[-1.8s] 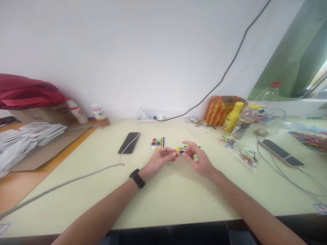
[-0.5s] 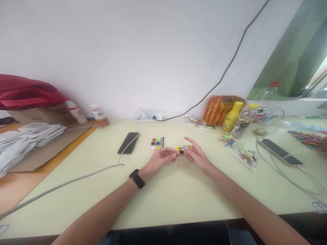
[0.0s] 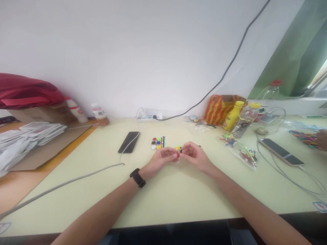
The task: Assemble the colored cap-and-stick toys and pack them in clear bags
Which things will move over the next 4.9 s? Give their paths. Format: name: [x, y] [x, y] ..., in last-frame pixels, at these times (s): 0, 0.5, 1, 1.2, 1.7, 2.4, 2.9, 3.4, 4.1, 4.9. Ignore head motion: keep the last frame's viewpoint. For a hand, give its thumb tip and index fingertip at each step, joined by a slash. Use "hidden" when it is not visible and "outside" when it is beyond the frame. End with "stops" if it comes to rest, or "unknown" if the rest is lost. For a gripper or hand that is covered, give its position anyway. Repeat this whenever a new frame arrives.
red cap-and-stick toy: [178, 155] [175, 153] [175, 151] [175, 151] [175, 152] [177, 154] [177, 154] [178, 155] [177, 154] [179, 171]
right hand: [181, 155]/[183, 151] [185, 150]/[184, 139] [183, 152]/[191, 133] [183, 152]/[188, 134] [182, 155]/[186, 156] [183, 155]/[182, 144] [183, 154]/[189, 161] [181, 156]/[182, 155] [182, 153]/[186, 156] [179, 162]/[182, 163]

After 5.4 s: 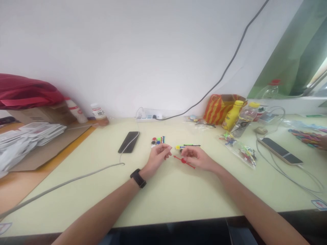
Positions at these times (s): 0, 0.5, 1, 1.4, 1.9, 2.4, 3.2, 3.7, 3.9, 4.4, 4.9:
red cap-and-stick toy: [183, 161] [210, 160] [210, 154] [212, 148] [213, 149] stops
white cap: hidden [187, 152] [187, 152] [187, 152] [187, 152] [187, 152] [180, 160] [179, 157] [180, 156] [184, 152] [180, 151]
black cap: [181, 150] [181, 150] [181, 150] [181, 150] [181, 150] [181, 150] [179, 153] [178, 151] [174, 149] stops
left hand: [173, 148]/[171, 151] [177, 155]/[177, 158] [177, 155]/[176, 158] [177, 155]/[176, 158] [177, 155]/[176, 158] [177, 155]/[176, 159] [181, 166]/[187, 158] [178, 159]/[181, 156] [180, 162]/[183, 157] [183, 168]/[189, 158] [183, 167]/[187, 156]
right hand: [184, 159]/[183, 159] [209, 157]/[209, 160] [211, 158]/[211, 157] [210, 151]/[216, 152] [212, 150]/[216, 153] [211, 145]/[214, 145] [192, 150]/[188, 150] [191, 150]/[188, 151] [190, 150]/[187, 151] [190, 149]/[186, 151] [192, 147]/[190, 149]

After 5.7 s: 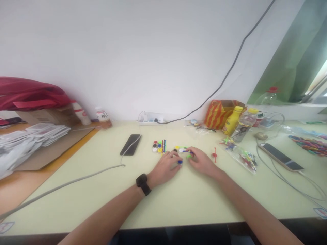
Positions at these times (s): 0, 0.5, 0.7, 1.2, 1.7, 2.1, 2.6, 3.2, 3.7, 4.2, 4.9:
blue cap: [180, 162] [176, 162] [176, 160] [173, 159] [174, 160] [174, 162] [176, 162] [175, 158] stops
blue stick: [191, 152] [187, 152] [185, 154] [177, 158] [175, 160] [175, 163] [177, 161] [175, 161] [176, 161] [176, 159] [177, 162]
left hand: [180, 165]/[184, 160] [180, 166]/[178, 164] [180, 165]/[177, 160] [179, 162]/[178, 157] [175, 163]/[177, 159] [176, 165]/[178, 161] [178, 165]/[180, 162] [174, 161]/[173, 158] [174, 163]/[174, 159] [174, 161]/[175, 156] [175, 161]/[177, 159]
right hand: [188, 160]/[183, 152] [187, 155]/[184, 153] [183, 156]/[184, 157] [178, 159]/[177, 158] [179, 162]/[181, 164] [179, 163]/[181, 164] [180, 160]/[179, 158] [184, 158]/[181, 144] [180, 160]/[183, 162] [182, 157]/[180, 152] [184, 159]/[180, 148]

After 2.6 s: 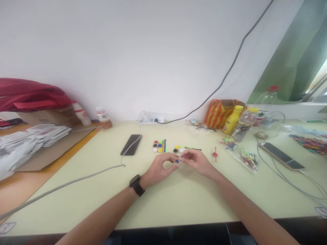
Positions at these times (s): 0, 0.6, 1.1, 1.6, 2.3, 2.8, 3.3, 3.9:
left hand: [179, 165]/[181, 161] [175, 161]/[174, 157] [175, 163]/[175, 159] [175, 161]/[176, 156] [176, 161]/[178, 158] [176, 160]/[177, 158] [176, 160]/[175, 158] [174, 157]/[173, 156]
right hand: [181, 160]/[181, 158] [185, 157]/[182, 144] [181, 160]/[184, 162] [183, 157]/[181, 152] [185, 159]/[181, 148] [180, 161]/[183, 159] [183, 157]/[182, 152] [186, 152]/[193, 170]

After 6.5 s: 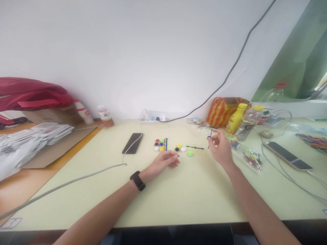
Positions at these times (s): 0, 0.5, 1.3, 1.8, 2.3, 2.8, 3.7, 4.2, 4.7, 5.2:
blue cap: [209, 138] [211, 142] [212, 148] stops
blue stick: [210, 139] [211, 144] [212, 148] stops
green cap: [190, 154] [190, 154] [190, 154] [190, 154] [190, 154] [182, 165] [179, 159] [179, 162] [180, 159] [179, 156]
green stick: [192, 147] [192, 147] [193, 149] [195, 150] [194, 152] [179, 165] [179, 159] stops
left hand: [178, 156]/[179, 159] [178, 158]/[180, 157] [180, 159]/[180, 157] [180, 159]/[181, 158] [181, 164]/[180, 158] [184, 170]/[183, 166] [180, 162]/[181, 158] [180, 164]/[180, 161] [181, 162]/[182, 158] [179, 159]/[178, 155]
right hand: [209, 139]/[212, 132] [212, 146]/[211, 141] [191, 153]/[185, 148] [192, 149]/[188, 145] [193, 154]/[190, 155] [185, 161]/[183, 158] [183, 162]/[185, 162] [184, 159]/[185, 157] [185, 157]/[185, 154] [187, 156]/[182, 148]

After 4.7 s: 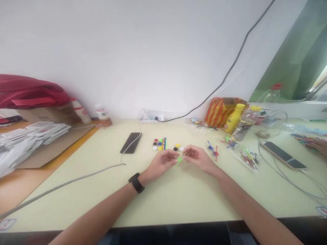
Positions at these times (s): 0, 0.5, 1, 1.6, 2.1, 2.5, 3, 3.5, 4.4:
right hand: [184, 157]/[183, 154] [185, 156]/[180, 148] [182, 159]/[185, 159] [186, 152]/[186, 139] [188, 150]/[192, 162] [180, 161]/[182, 157] [187, 149]/[187, 159] [180, 159]/[182, 158] [183, 155]/[187, 161]

